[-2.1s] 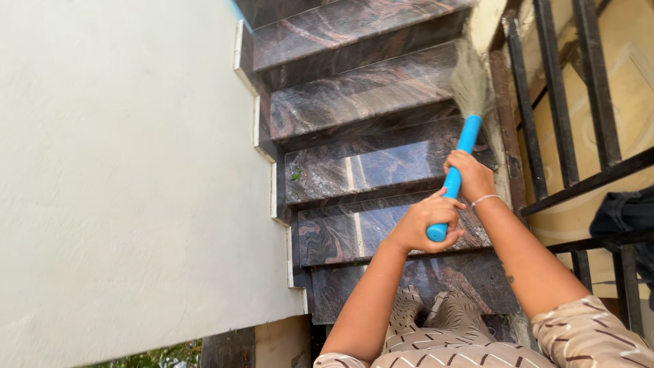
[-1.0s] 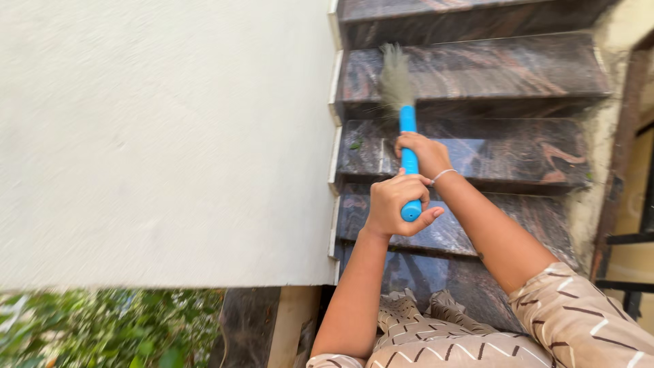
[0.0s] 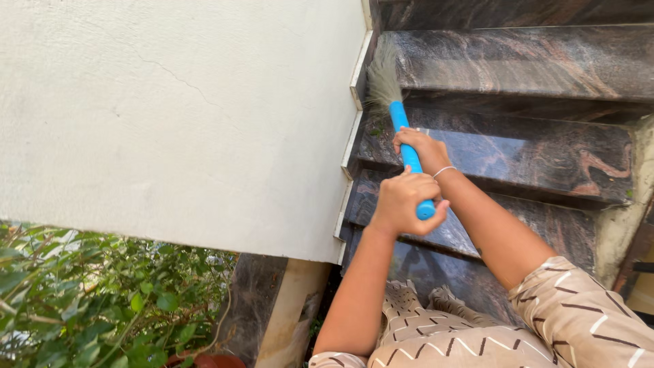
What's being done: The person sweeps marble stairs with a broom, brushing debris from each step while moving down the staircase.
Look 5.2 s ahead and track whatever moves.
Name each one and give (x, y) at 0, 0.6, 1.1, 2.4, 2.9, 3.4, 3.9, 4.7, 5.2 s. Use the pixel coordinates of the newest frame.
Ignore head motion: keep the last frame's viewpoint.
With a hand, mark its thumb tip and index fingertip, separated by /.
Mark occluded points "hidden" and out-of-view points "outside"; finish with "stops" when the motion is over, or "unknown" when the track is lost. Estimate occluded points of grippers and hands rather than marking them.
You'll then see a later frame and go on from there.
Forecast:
grass broom with blue handle: (400, 118) (546, 114) (638, 132) (440, 174) (476, 153) (483, 158) (519, 156) (492, 152) (520, 151)
left hand: (445, 203)/(430, 203) (552, 221)/(541, 215) (612, 255)/(598, 247) (449, 263)/(439, 258) (406, 233)/(404, 213) (411, 223)/(409, 214) (448, 237)/(445, 228) (439, 241)/(436, 232) (451, 233)/(449, 224)
right hand: (403, 149)/(399, 147) (519, 150)/(516, 151) (584, 173)/(583, 169) (430, 196)/(428, 192) (483, 172)/(506, 166) (517, 158)/(536, 149) (534, 167)/(556, 162) (491, 154)/(510, 145) unknown

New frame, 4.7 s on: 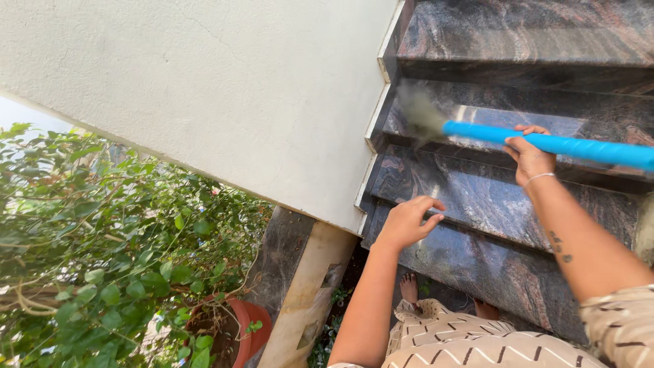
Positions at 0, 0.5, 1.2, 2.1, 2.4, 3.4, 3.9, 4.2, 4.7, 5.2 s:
grass broom with blue handle: (511, 138) (537, 134) (595, 126) (500, 104) (408, 108) (479, 120) (438, 126) (555, 135) (494, 113) (566, 135)
left hand: (442, 218)/(440, 209) (452, 208)/(451, 199) (556, 178)/(568, 188) (444, 160)/(447, 159) (417, 159)/(421, 166) (446, 172)/(452, 186) (450, 174)/(461, 189) (509, 182)/(507, 199) (479, 172)/(492, 189) (544, 192)/(545, 213)

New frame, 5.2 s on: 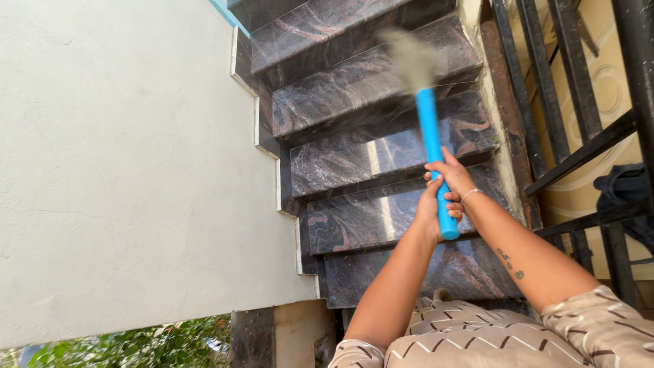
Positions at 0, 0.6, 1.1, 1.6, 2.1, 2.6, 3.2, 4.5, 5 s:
grass broom with blue handle: (429, 125) (396, 134) (460, 127) (397, 152) (292, 182) (459, 134) (318, 172) (340, 139) (426, 119)
left hand: (438, 174)/(446, 190) (430, 178)/(447, 185) (459, 182)/(466, 197) (395, 206)/(404, 215) (308, 225)/(327, 231) (290, 218)/(299, 220) (325, 272)/(314, 246) (342, 198)/(338, 196) (405, 184)/(400, 184)
right hand: (429, 166)/(441, 148) (418, 171)/(419, 151) (450, 173)/(457, 159) (393, 194)/(413, 168) (310, 208)/(316, 190) (440, 167)/(446, 166) (332, 212)/(337, 183) (339, 176)/(340, 173) (406, 158)/(407, 154)

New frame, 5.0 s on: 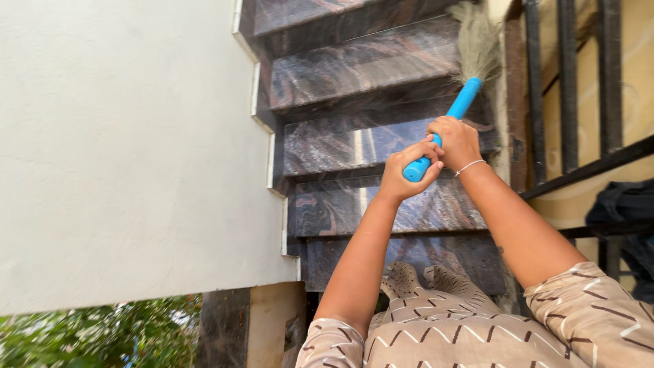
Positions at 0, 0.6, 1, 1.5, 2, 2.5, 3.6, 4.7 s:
grass broom with blue handle: (466, 97) (441, 129) (311, 157) (322, 153) (375, 147) (286, 155) (469, 98) (437, 108)
left hand: (439, 162)/(434, 162) (435, 210)/(431, 204) (342, 216)/(334, 212) (325, 220)/(321, 217) (361, 225)/(357, 220) (312, 219)/(306, 216) (464, 181)/(464, 174) (377, 178)/(377, 180)
right hand: (429, 140)/(431, 136) (426, 176)/(427, 172) (330, 192)/(328, 188) (337, 192)/(334, 185) (373, 191)/(371, 186) (310, 195)/(305, 193) (448, 152)/(449, 146) (384, 151)/(389, 141)

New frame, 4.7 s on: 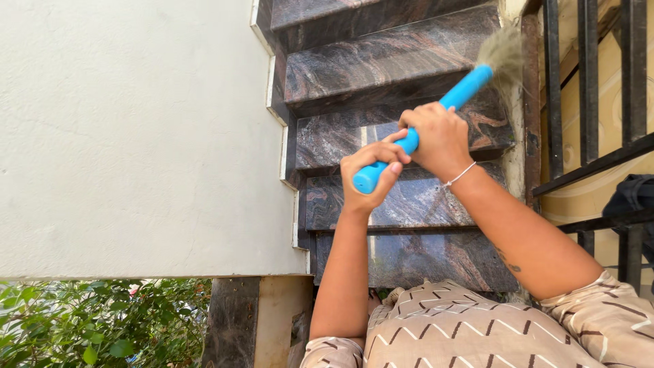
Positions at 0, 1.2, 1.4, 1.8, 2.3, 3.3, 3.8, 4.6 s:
grass broom with blue handle: (458, 95) (285, 143) (294, 136) (408, 116) (410, 115) (426, 89) (484, 87) (486, 92)
left hand: (400, 164)/(399, 166) (322, 197)/(313, 200) (314, 190)/(307, 190) (387, 188)/(386, 183) (387, 192)/(378, 187) (433, 155)/(433, 148) (458, 157)/(458, 154) (471, 166)/(477, 137)
right hand: (402, 139)/(408, 130) (308, 180)/(307, 174) (310, 169)/(314, 167) (393, 159)/(394, 154) (379, 164)/(379, 158) (412, 139)/(413, 133) (445, 140)/(444, 133) (481, 134)/(476, 133)

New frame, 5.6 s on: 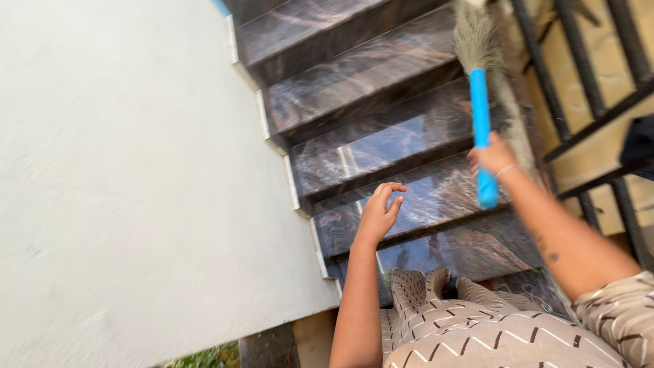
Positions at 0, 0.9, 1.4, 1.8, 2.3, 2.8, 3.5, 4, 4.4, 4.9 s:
grass broom with blue handle: (480, 102) (483, 25) (353, 88) (368, 117) (383, 110) (362, 113) (462, 73) (475, 119) (391, 134) (320, 166)
left hand: (401, 198)/(402, 190) (398, 200)/(397, 191) (406, 186)/(399, 173) (476, 171)/(466, 132) (443, 152)/(437, 162) (421, 166)/(415, 175) (480, 150)/(472, 159) (438, 182)/(436, 192) (390, 240)/(387, 248) (366, 232)/(360, 237)
right hand: (468, 154)/(479, 136) (479, 59)/(483, 55) (406, 128)/(393, 99) (418, 126)/(407, 120) (397, 151)/(383, 129) (374, 152)/(367, 147) (449, 124)/(449, 119) (441, 154)/(445, 147) (375, 168)/(378, 162) (342, 185)/(337, 187)

